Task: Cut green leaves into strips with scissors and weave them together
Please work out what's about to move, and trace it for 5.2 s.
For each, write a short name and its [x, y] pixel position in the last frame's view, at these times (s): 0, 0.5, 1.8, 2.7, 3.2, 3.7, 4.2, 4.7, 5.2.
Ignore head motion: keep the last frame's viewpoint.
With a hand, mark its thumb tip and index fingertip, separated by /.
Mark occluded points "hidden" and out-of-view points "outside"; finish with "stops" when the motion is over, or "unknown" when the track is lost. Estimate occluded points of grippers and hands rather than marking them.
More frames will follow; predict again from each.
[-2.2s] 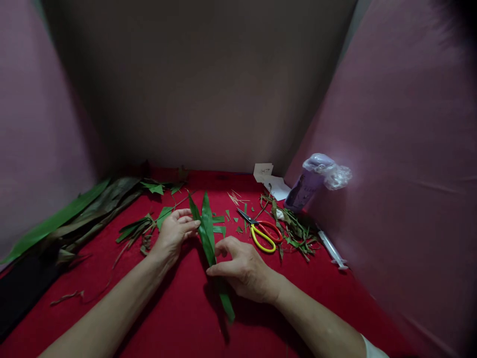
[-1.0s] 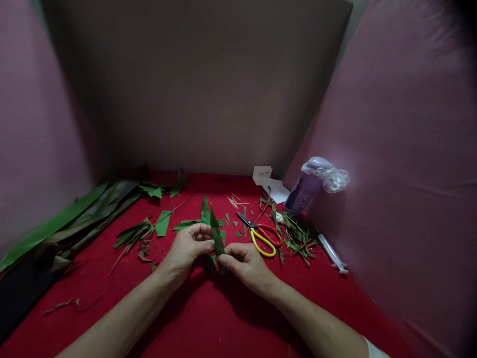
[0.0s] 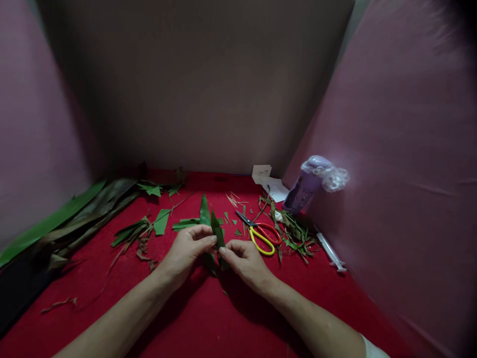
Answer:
narrow green leaf strip: [220, 242] [220, 242] [218, 240] [216, 241] [215, 238] [208, 238] [191, 240] [196, 250] [198, 257]
scissors with red and yellow handles: [256, 232] [256, 232] [256, 232] [256, 232] [256, 232] [255, 230] [245, 240] [243, 255] [242, 257]
left hand: [219, 238]/[218, 238] [225, 242]/[219, 242] [217, 231]/[212, 232] [214, 229]/[210, 229] [215, 229]/[210, 230] [213, 228]/[209, 230] [201, 228]/[192, 231] [207, 239]/[199, 241] [210, 246]/[204, 246]
right hand: [221, 249]/[225, 263] [221, 249]/[228, 264] [219, 257]/[222, 265] [218, 254]/[223, 260] [217, 251]/[221, 258] [259, 231]/[254, 229] [239, 252]/[234, 226] [233, 272]/[234, 254] [231, 274]/[235, 261]

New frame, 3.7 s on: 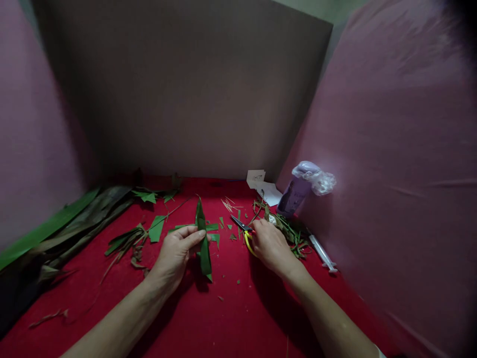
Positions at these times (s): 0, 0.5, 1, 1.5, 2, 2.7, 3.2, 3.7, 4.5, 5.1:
narrow green leaf strip: [203, 244] [186, 247] [191, 256] [193, 263] [191, 264] [201, 252] [215, 247] [213, 244] [211, 242] [217, 243]
scissors with red and yellow handles: [249, 235] [239, 245] [237, 259] [236, 261] [236, 262] [252, 229] [260, 235] stops
left hand: [208, 233]/[204, 236] [196, 234]/[187, 238] [202, 245]/[194, 247] [205, 252]/[199, 252] [204, 254]/[196, 253] [206, 236]/[203, 237] [212, 237]/[207, 237] [209, 234]/[204, 236] [215, 241]/[211, 245] [215, 242]/[211, 241]
right hand: [254, 236]/[249, 234] [234, 257]/[229, 231] [228, 277]/[229, 259] [226, 279]/[230, 266] [224, 281]/[234, 272] [253, 233]/[248, 232] [212, 259]/[218, 267] [217, 256]/[222, 265] [222, 248]/[225, 253] [230, 244]/[232, 246]

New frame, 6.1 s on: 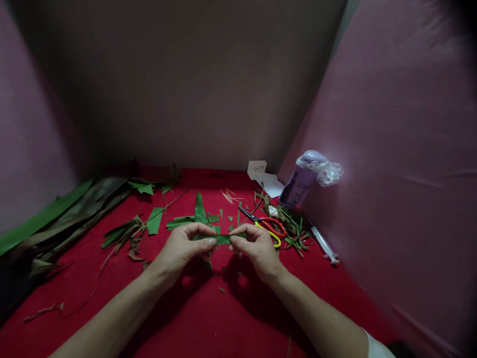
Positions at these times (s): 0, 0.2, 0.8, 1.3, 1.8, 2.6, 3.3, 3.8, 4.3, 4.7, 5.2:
left hand: [218, 241]/[214, 238] [218, 243]/[216, 239] [215, 230]/[218, 239] [218, 243]/[216, 243] [219, 244]/[217, 242] [219, 242]/[219, 239] [219, 241]/[216, 238] [223, 247]/[219, 237] [219, 240]/[215, 242] stops

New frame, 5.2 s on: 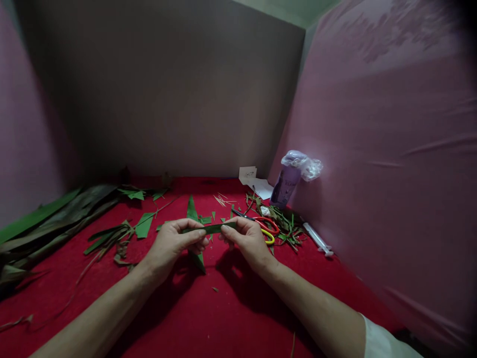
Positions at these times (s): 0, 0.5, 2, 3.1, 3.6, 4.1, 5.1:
narrow green leaf strip: [213, 229] [220, 217] [211, 229] [208, 232] [210, 231] [209, 232] [203, 228]
left hand: [208, 231]/[205, 233] [214, 232]/[208, 217] [203, 235]/[201, 224] [197, 233]/[194, 241] [196, 228]/[197, 231] [198, 240]/[199, 232] [188, 233]/[190, 230]
right hand: [223, 227]/[223, 233] [235, 214]/[235, 224] [224, 225]/[224, 233] [212, 232]/[215, 240] [213, 232]/[216, 238] [210, 238]/[215, 234] [213, 233]/[215, 225]

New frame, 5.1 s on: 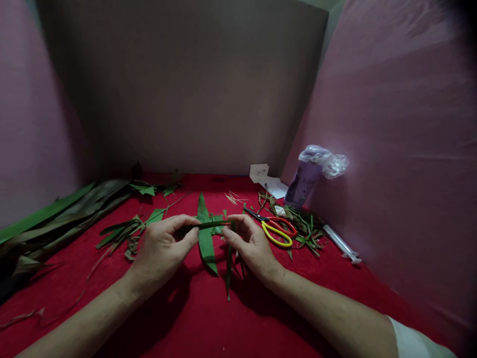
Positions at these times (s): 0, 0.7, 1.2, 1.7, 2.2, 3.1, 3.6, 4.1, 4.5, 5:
narrow green leaf strip: [216, 225] [221, 240] [218, 249] [217, 249] [220, 261] [217, 254] [214, 251] [216, 253] [216, 255] [234, 272]
left hand: [200, 229]/[203, 227] [205, 222]/[199, 212] [206, 227]/[201, 237] [210, 231]/[206, 244] [208, 232]/[203, 241] [208, 227]/[204, 233] [206, 231]/[203, 238] [211, 235]/[207, 243] [213, 235]/[208, 244] [220, 256]/[231, 254]
right hand: [227, 231]/[228, 222] [219, 242]/[216, 254] [215, 246]/[214, 257] [216, 245]/[218, 256] [213, 249]/[218, 261] [215, 249]/[219, 263] [213, 251]/[218, 256] [216, 248]/[219, 258] [214, 250]/[219, 259] [222, 243]/[226, 251]

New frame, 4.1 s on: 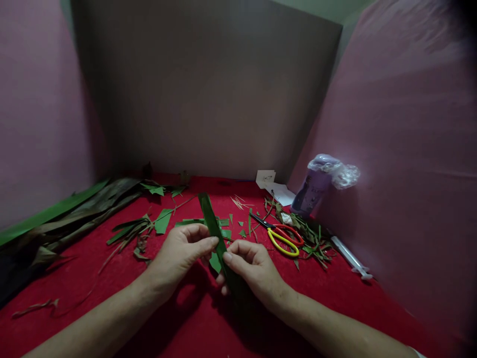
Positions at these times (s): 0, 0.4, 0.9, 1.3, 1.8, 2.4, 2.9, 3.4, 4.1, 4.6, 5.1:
narrow green leaf strip: [224, 257] [225, 258] [242, 277] [242, 281] [240, 281] [230, 265] [226, 246] [227, 248] [229, 245] [229, 245] [224, 242]
left hand: [221, 238]/[217, 246] [223, 238]/[217, 247] [229, 260]/[240, 258] [224, 260]/[239, 264] [225, 260]/[241, 261] [222, 236]/[214, 252] [218, 230]/[216, 242] [221, 238]/[218, 243] [218, 238]/[217, 243] [220, 237]/[217, 245] [213, 229]/[209, 235]
right hand: [225, 251]/[227, 262] [223, 254]/[227, 263] [230, 246]/[234, 255] [232, 247]/[234, 253] [233, 243]/[234, 249] [232, 246]/[222, 244] [226, 251]/[220, 252] [230, 253]/[223, 259] [233, 249]/[230, 256] stops

